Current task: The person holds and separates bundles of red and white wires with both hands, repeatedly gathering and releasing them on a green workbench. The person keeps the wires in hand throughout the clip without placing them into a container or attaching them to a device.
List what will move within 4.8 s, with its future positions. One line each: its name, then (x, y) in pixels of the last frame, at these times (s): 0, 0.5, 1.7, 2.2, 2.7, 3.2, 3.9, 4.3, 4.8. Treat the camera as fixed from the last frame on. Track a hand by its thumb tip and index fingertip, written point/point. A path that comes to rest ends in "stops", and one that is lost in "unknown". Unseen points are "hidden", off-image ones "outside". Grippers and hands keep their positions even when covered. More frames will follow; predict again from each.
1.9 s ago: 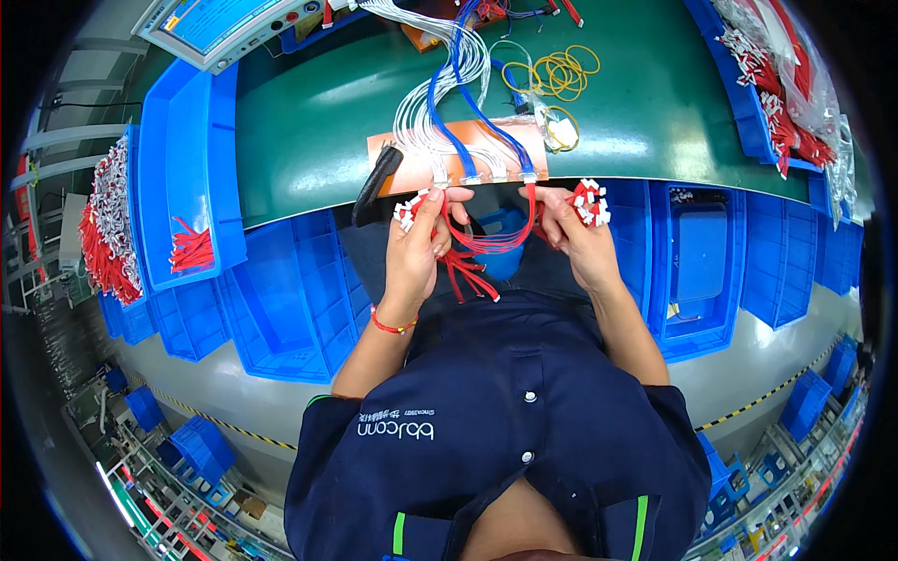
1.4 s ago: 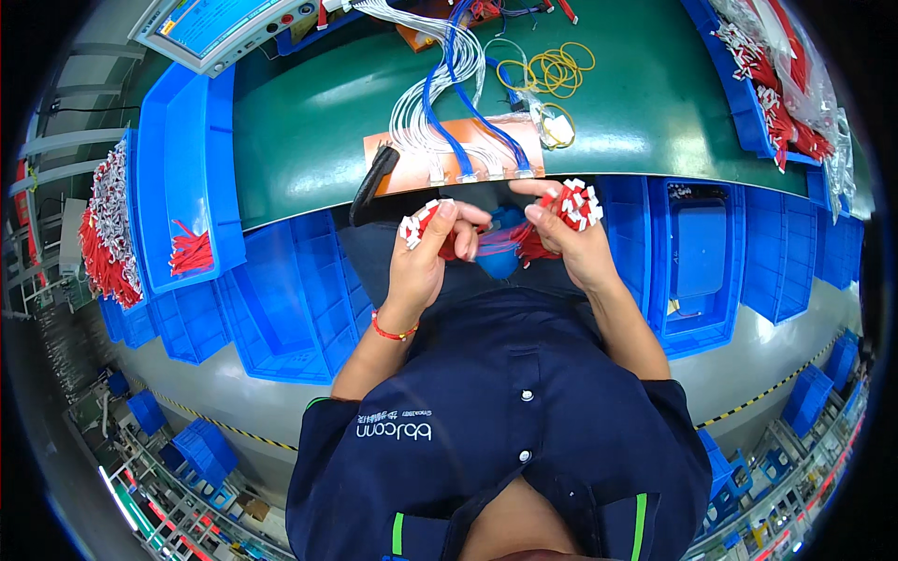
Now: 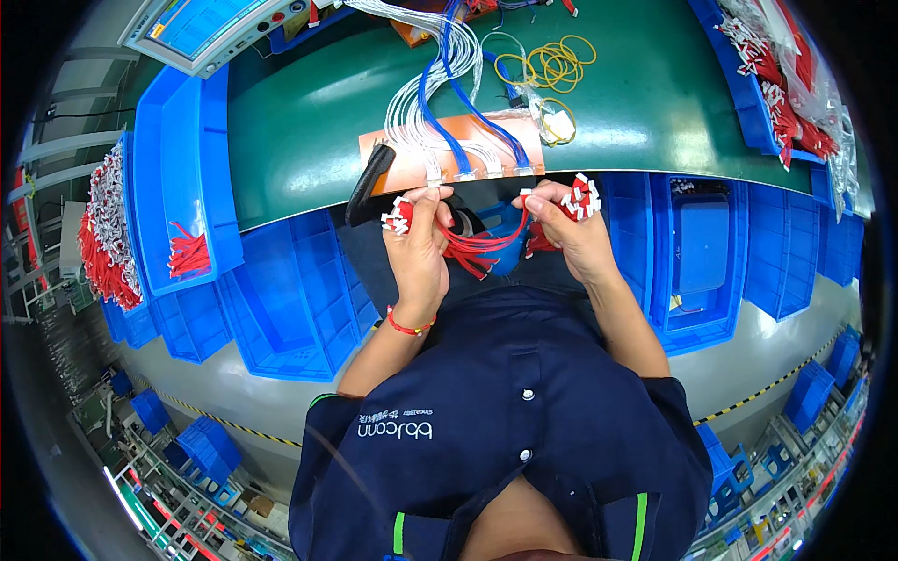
bundle of red wires with white connectors: (435, 236) (433, 245) (437, 236) (442, 243) (463, 233) (449, 257) (436, 242) (433, 244) (436, 249)
bundle of red wires with white connectors: (564, 216) (567, 203) (568, 213) (566, 202) (534, 241) (585, 229) (577, 237) (568, 204) (556, 216)
left hand: (426, 192)/(445, 189) (421, 191)/(452, 188) (428, 186)/(464, 189) (437, 187)/(470, 200) (494, 216)/(509, 212) (414, 200)/(433, 206) (429, 191)/(453, 191) (432, 198)/(459, 196) (434, 200)/(458, 199)
right hand: (534, 200)/(523, 200) (532, 181)/(525, 184) (561, 170)/(529, 182) (531, 185)/(514, 189) (507, 244)/(491, 215) (577, 195)/(564, 192) (571, 234)/(535, 231) (529, 183)/(517, 192) (532, 179)/(515, 187)

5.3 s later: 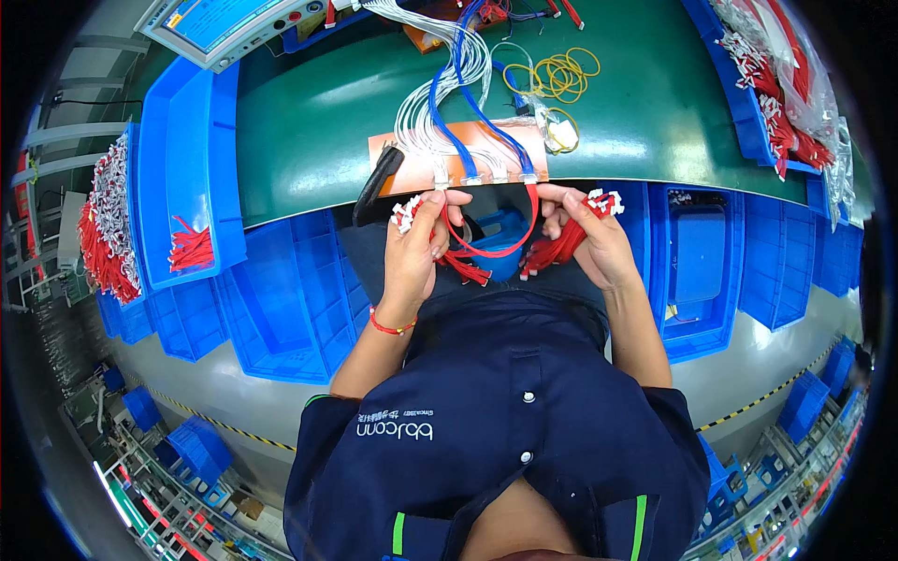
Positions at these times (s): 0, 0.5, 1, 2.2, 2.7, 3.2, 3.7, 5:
bundle of red wires with white connectors: (435, 244) (428, 235) (465, 237) (443, 238) (443, 252) (453, 261) (423, 260) (439, 235)
bundle of red wires with white connectors: (572, 233) (566, 217) (534, 247) (571, 237) (579, 232) (581, 253) (583, 217) (568, 206)
left hand: (436, 193)/(465, 199) (448, 203)/(479, 216) (504, 226)/(511, 217) (434, 196)/(456, 198) (468, 222)/(480, 224) (470, 231)/(491, 247) (420, 214)/(437, 202) (432, 194)/(458, 197)
right hand: (561, 196)/(533, 193) (530, 209)/(512, 214) (513, 249)/(496, 214) (566, 204)/(534, 210) (562, 208)/(541, 214) (558, 251)/(542, 237) (550, 198)/(534, 203) (535, 190)/(524, 197)

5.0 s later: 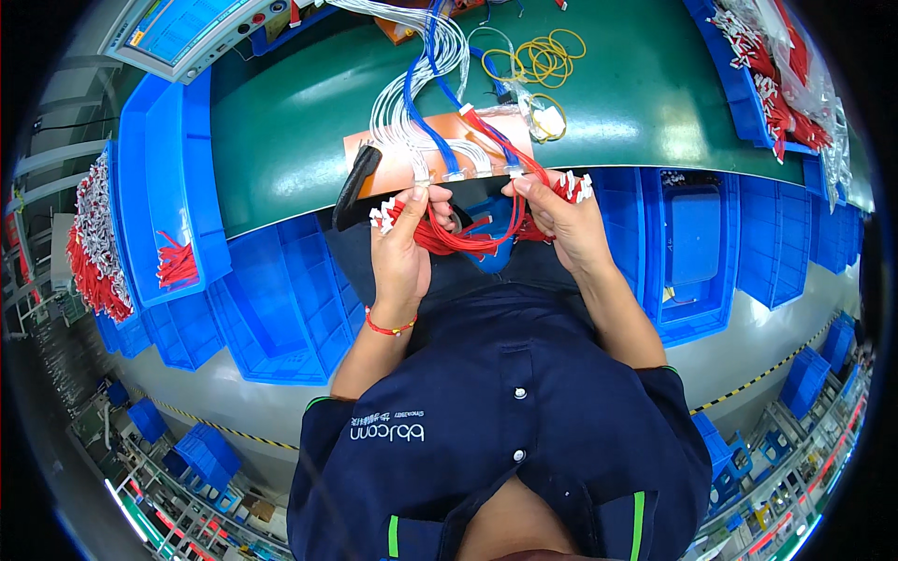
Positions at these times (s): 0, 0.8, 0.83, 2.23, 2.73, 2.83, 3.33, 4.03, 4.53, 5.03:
bundle of red wires with white connectors: (424, 234) (430, 237) (430, 237) (429, 244) (427, 239) (425, 240) (419, 247) (421, 250) (429, 246) (446, 235)
bundle of red wires with white connectors: (558, 196) (554, 216) (552, 214) (574, 233) (556, 208) (557, 208) (555, 203) (567, 220) (557, 201) (533, 241)
left hand: (414, 192)/(442, 192) (421, 181)/(458, 192) (421, 180)/(458, 193) (419, 194)/(440, 202) (419, 192)/(444, 194) (418, 191)/(443, 191) (418, 193)/(446, 190) (422, 192)/(452, 195) (436, 200)/(467, 217) (485, 221)/(497, 220)
right hand: (522, 181)/(511, 189) (529, 184)/(509, 193) (524, 182)/(504, 192) (584, 198)/(559, 192) (523, 186)/(508, 194) (522, 185)/(507, 193) (519, 179)/(506, 187) (552, 182)/(523, 179) (523, 191)/(505, 202) (506, 258)/(482, 231)

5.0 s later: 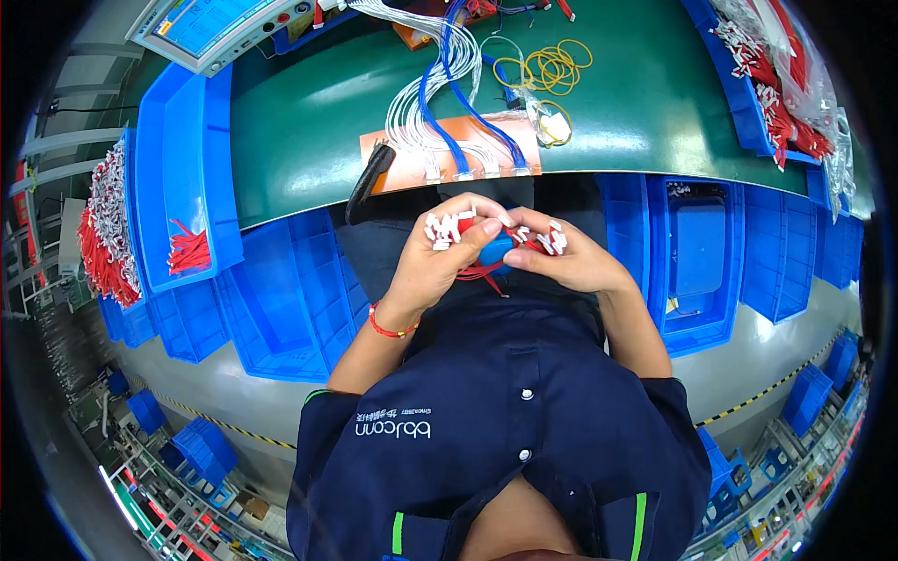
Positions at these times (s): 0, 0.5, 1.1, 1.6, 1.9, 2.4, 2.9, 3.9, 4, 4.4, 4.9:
bundle of red wires with white connectors: (455, 231) (412, 249) (443, 244) (432, 242) (435, 242) (432, 252) (428, 245) (444, 240) (443, 240) (467, 235) (415, 243)
bundle of red wires with white connectors: (539, 241) (584, 219) (572, 214) (580, 216) (587, 224) (566, 206) (565, 204) (555, 209) (557, 204) (523, 237) (570, 230)
left hand: (493, 219)/(504, 219) (384, 205)/(398, 199) (439, 198)/(468, 184) (434, 196)/(462, 195) (429, 193)/(460, 200) (433, 192)/(457, 191) (424, 198)/(452, 193) (432, 182)/(469, 195) (436, 185)/(471, 199) (501, 217)/(512, 195) (445, 212)/(447, 212)
right hand: (511, 257)/(489, 230) (564, 206)/(546, 204) (545, 205)/(527, 200) (548, 196)/(549, 188) (558, 194)/(555, 179) (531, 186)/(521, 189) (532, 183)/(519, 187) (529, 182)/(506, 189) (527, 184)/(507, 191) (503, 245)/(486, 211) (547, 224)/(524, 212)

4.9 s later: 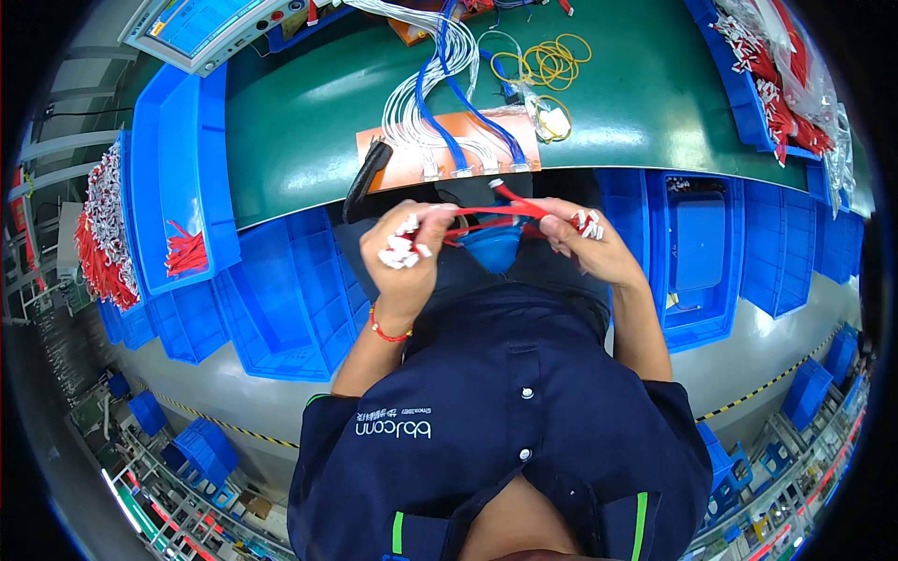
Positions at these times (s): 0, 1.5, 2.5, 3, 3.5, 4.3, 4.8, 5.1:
bundle of red wires with white connectors: (413, 241) (440, 241) (437, 240) (424, 241) (438, 242) (438, 236) stops
bundle of red wires with white connectors: (570, 226) (570, 205) (562, 206) (576, 208) (568, 207) stops
left hand: (443, 209)/(445, 209) (425, 188)/(444, 187) (421, 188)/(445, 185) (427, 187)/(457, 194) (438, 193)/(472, 213) (429, 183)/(465, 202) (430, 184)/(465, 199) (429, 181)/(466, 189)
right hand: (546, 220)/(523, 208) (528, 187)/(518, 189) (530, 177)/(513, 182) (541, 180)/(521, 186) (534, 191)/(511, 203) (526, 188)/(504, 195) stops

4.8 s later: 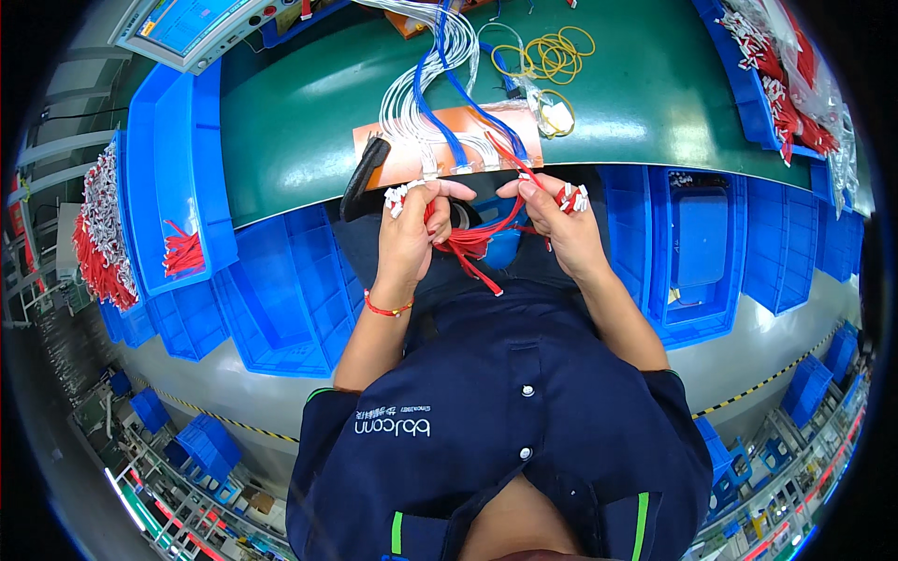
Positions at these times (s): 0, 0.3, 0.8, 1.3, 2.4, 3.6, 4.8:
bundle of red wires with white connectors: (565, 205) (567, 201) (565, 194) (562, 196) (550, 232) (567, 192) (568, 193)
left hand: (428, 180)/(465, 195) (428, 177)/(466, 185) (416, 188)/(452, 187) (423, 178)/(465, 184) (444, 199)/(470, 207) (426, 184)/(451, 182) (426, 183)/(452, 183)
right hand: (525, 184)/(506, 196) (528, 180)/(509, 193) (524, 175)/(505, 187) (527, 174)/(505, 180) (522, 242)/(497, 244) (528, 178)/(514, 186) (532, 173)/(512, 182)

